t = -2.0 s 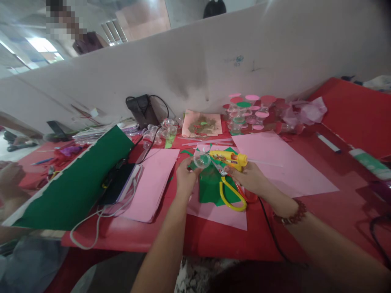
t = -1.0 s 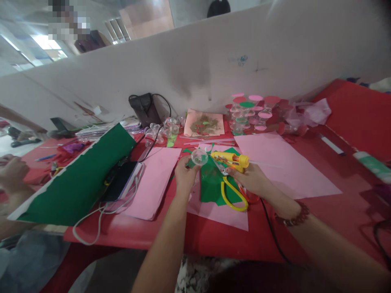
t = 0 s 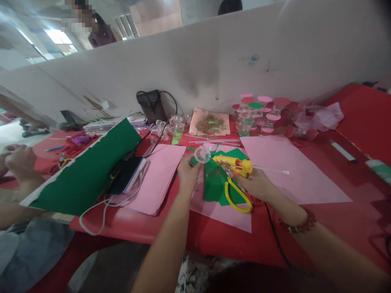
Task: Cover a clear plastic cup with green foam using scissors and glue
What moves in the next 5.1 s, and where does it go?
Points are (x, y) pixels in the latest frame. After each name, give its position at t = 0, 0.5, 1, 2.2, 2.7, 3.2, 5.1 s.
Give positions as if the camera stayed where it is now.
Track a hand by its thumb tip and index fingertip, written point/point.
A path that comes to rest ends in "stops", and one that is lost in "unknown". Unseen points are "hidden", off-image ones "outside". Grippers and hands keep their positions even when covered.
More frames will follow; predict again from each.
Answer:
clear plastic cup with round green foam end: (202, 156) (201, 156) (202, 157) (209, 161) (206, 159) (203, 157) (206, 161)
yellow hot glue gun: (238, 165) (237, 166) (235, 168) (236, 167) (236, 168) (234, 169) (291, 165)
left hand: (202, 162)/(200, 155) (202, 162)/(199, 155) (202, 163)/(199, 155) (208, 167)/(206, 158) (204, 166)/(203, 156) (202, 163)/(200, 156) (213, 167)/(211, 160)
right hand: (228, 173)/(232, 179) (227, 174)/(235, 182) (225, 177)/(236, 185) (225, 176)/(237, 185) (225, 178)/(238, 187) (224, 177)/(234, 185) (259, 162)/(255, 158)

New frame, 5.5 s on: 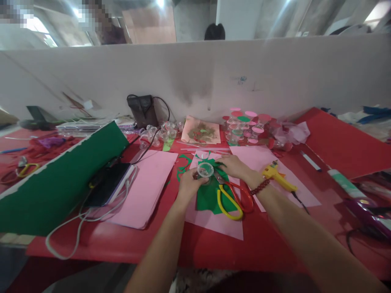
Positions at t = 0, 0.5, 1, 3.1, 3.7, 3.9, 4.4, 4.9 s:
clear plastic cup with round green foam end: (205, 172) (207, 169) (207, 169) (203, 175) (205, 178) (205, 179) (205, 181) (206, 183)
small green foam square: hidden (214, 191) (208, 183) (207, 169) stops
left hand: (207, 180)/(206, 172) (206, 187)/(207, 183) (206, 189)/(204, 196) (211, 182)/(199, 158) stops
right hand: (221, 166)/(216, 166) (221, 185)/(223, 185) (219, 202)/(209, 193) (219, 176)/(208, 168) (217, 178)/(206, 171) (216, 179)/(206, 172) (214, 182)/(207, 173) (207, 187)/(206, 168)

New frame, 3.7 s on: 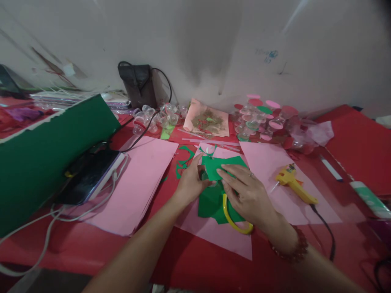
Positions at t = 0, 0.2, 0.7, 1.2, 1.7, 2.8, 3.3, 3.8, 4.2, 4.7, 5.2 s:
clear plastic cup with round green foam end: (209, 178) (209, 179) (209, 182) (210, 184) (213, 181) (213, 181) (213, 181) (211, 177) (219, 170) (225, 181) (227, 186)
small green foam square: (215, 169) (215, 169) (214, 170) (213, 170) (212, 166) (212, 166) (212, 166) (211, 168) (210, 154) (225, 164) (226, 168)
left hand: (215, 183)/(204, 153) (215, 183)/(204, 153) (213, 183)/(204, 154) (214, 183)/(205, 154) (224, 177)/(218, 151) (227, 189)/(218, 160) (210, 172)/(196, 150) (217, 180)/(212, 170) (217, 164)/(218, 158) (222, 178)/(229, 173) (226, 186)/(226, 177)
right hand: (227, 182)/(214, 172) (225, 182)/(214, 173) (221, 185)/(214, 174) (213, 191)/(213, 167) (256, 166)/(243, 158) (251, 166)/(238, 159) (250, 166)/(239, 159) (242, 170)/(234, 163) (243, 170)/(236, 163) (244, 172)/(239, 161) (244, 178)/(242, 177)

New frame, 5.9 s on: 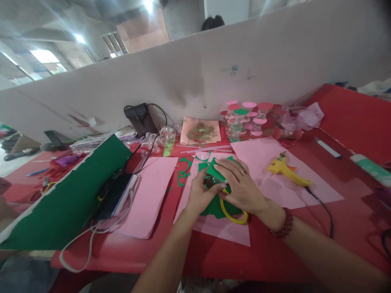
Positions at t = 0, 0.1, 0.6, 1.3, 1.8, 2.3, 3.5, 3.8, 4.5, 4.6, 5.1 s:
clear plastic cup with round green foam end: (212, 182) (211, 182) (217, 177) (213, 179) (214, 175) (216, 171) (210, 168) (216, 176) stops
small green foam square: (215, 173) (215, 172) (221, 164) (216, 166) (212, 165) (208, 169) (211, 161) (217, 168) stops
left hand: (225, 184)/(217, 173) (225, 184)/(217, 172) (210, 175)/(206, 159) (202, 171)/(204, 163) (205, 173)/(201, 162) (203, 175)/(201, 161) (209, 178)/(201, 159) (213, 186)/(203, 157) (218, 190)/(208, 157) (217, 189)/(207, 157) (216, 187)/(203, 155)
right hand: (219, 186)/(214, 166) (220, 187)/(214, 166) (216, 190)/(219, 161) (218, 197)/(216, 166) (228, 180)/(219, 168) (231, 165)/(219, 168) (224, 172)/(223, 166) (226, 172)/(222, 168) (227, 176)/(225, 176) stops

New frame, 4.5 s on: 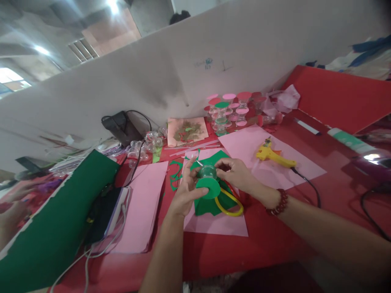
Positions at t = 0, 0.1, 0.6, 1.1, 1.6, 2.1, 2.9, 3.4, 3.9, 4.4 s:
left hand: (208, 189)/(195, 157) (207, 188)/(194, 157) (206, 187)/(190, 155) (206, 187)/(188, 154) (205, 185)/(187, 155) (204, 185)/(187, 155) (214, 194)/(196, 157) (219, 200)/(201, 158) (205, 181)/(183, 156) (208, 188)/(184, 154)

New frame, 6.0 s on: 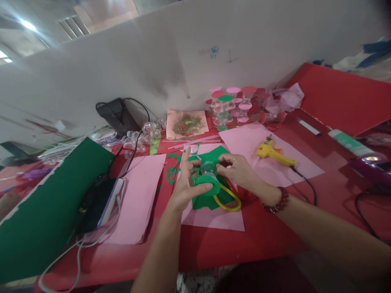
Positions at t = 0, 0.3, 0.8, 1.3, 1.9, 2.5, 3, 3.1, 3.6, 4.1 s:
clear plastic cup with round green foam end: (208, 175) (209, 175) (203, 169) (208, 173) (210, 176) (210, 177) (207, 175) stops
left hand: (211, 185)/(188, 148) (211, 184)/(192, 149) (201, 173)/(186, 151) (213, 182)/(188, 148) (216, 189)/(193, 149) (216, 189)/(194, 149) (212, 184)/(189, 149) (209, 180)/(187, 149) (212, 180)/(193, 149) (210, 177)/(193, 150)

